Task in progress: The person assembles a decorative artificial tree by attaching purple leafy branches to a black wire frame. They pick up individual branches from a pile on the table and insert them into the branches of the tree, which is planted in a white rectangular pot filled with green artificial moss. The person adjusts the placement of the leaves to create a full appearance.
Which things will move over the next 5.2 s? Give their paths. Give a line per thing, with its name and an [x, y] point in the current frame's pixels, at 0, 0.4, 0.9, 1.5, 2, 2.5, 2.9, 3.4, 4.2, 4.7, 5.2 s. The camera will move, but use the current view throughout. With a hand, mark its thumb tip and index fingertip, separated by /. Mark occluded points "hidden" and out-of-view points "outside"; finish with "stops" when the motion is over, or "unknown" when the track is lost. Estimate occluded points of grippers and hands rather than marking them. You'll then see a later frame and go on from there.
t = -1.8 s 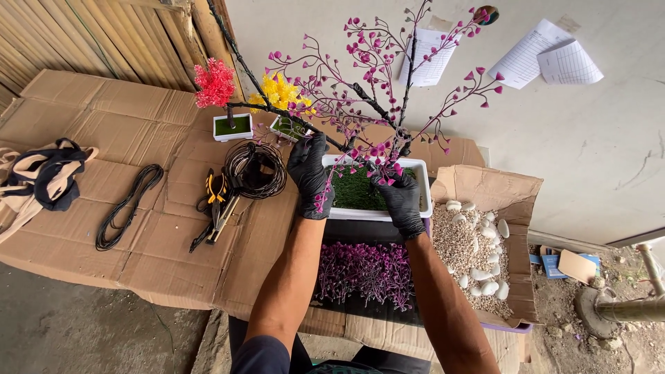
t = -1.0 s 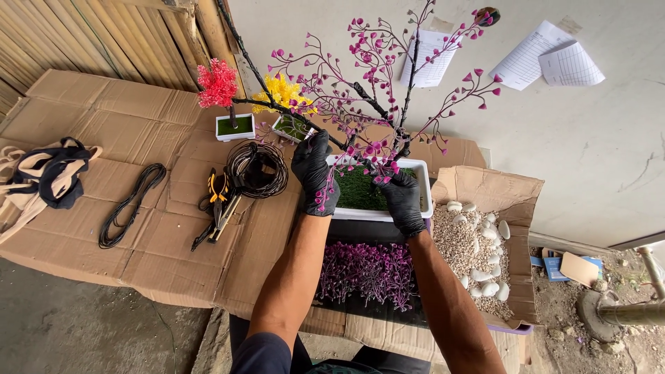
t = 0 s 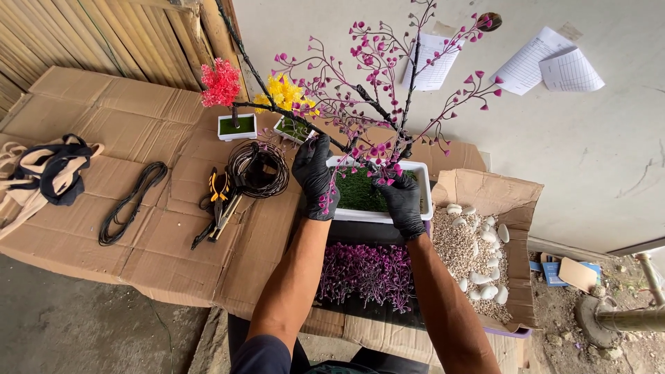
left hand: [327, 136]/[319, 140] [324, 175]/[313, 166] [328, 180]/[322, 175] [335, 183]/[330, 175] [339, 176]/[331, 168] [339, 174]/[331, 166] [335, 183]/[330, 176] [334, 183]/[329, 173] [335, 184]/[329, 175] [323, 195]/[320, 187] [343, 282]/[338, 263]
right hand: [367, 180]/[376, 170] [367, 183]/[380, 166] [429, 191]/[445, 181] [424, 193]/[429, 193] [427, 199]/[430, 199] [428, 199]/[431, 198] [428, 195]/[432, 194] [428, 188]/[432, 185] [441, 203]/[451, 197] [378, 295]/[383, 278] [374, 282]/[378, 270]

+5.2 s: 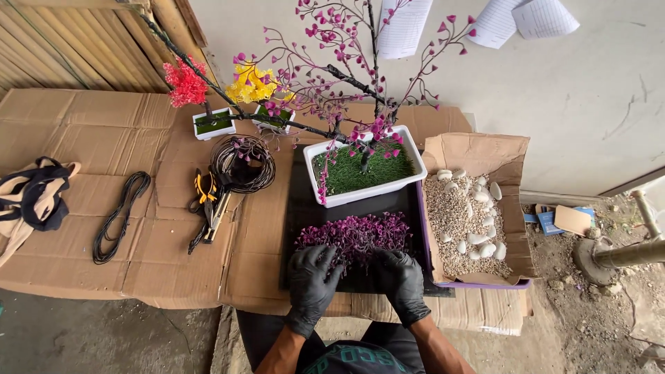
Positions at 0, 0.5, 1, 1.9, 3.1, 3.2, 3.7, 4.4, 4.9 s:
left hand: [342, 265]/[334, 247] [341, 259]/[339, 243] [325, 204]/[321, 192] [307, 168]/[306, 162] [310, 162]/[306, 154] [312, 163]/[309, 157] [320, 150]/[309, 140] [360, 177]/[330, 162] [354, 176]/[327, 163]
right hand: [373, 260]/[375, 248] [383, 255]/[386, 247] [413, 145]/[424, 143] [411, 170]/[418, 172] [406, 167]/[410, 161] [408, 164]/[410, 160] [410, 164]/[411, 162] [407, 176]/[412, 163] [408, 174]/[412, 163]

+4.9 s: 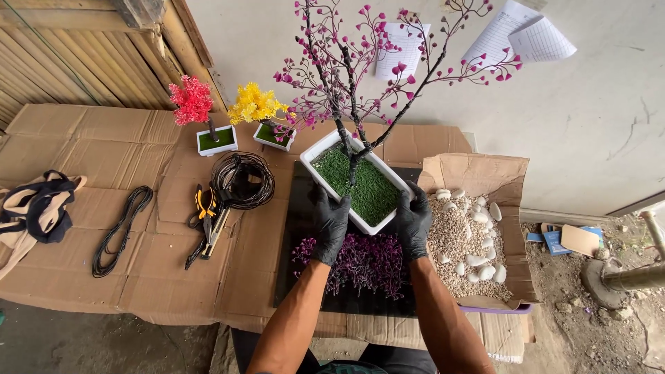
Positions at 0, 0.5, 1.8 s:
left hand: [348, 194]/[322, 180] [358, 196]/[328, 178] [368, 203]/[331, 188]
right hand: [402, 193]/[406, 182] [377, 169]/[381, 169] [380, 169]/[384, 166]

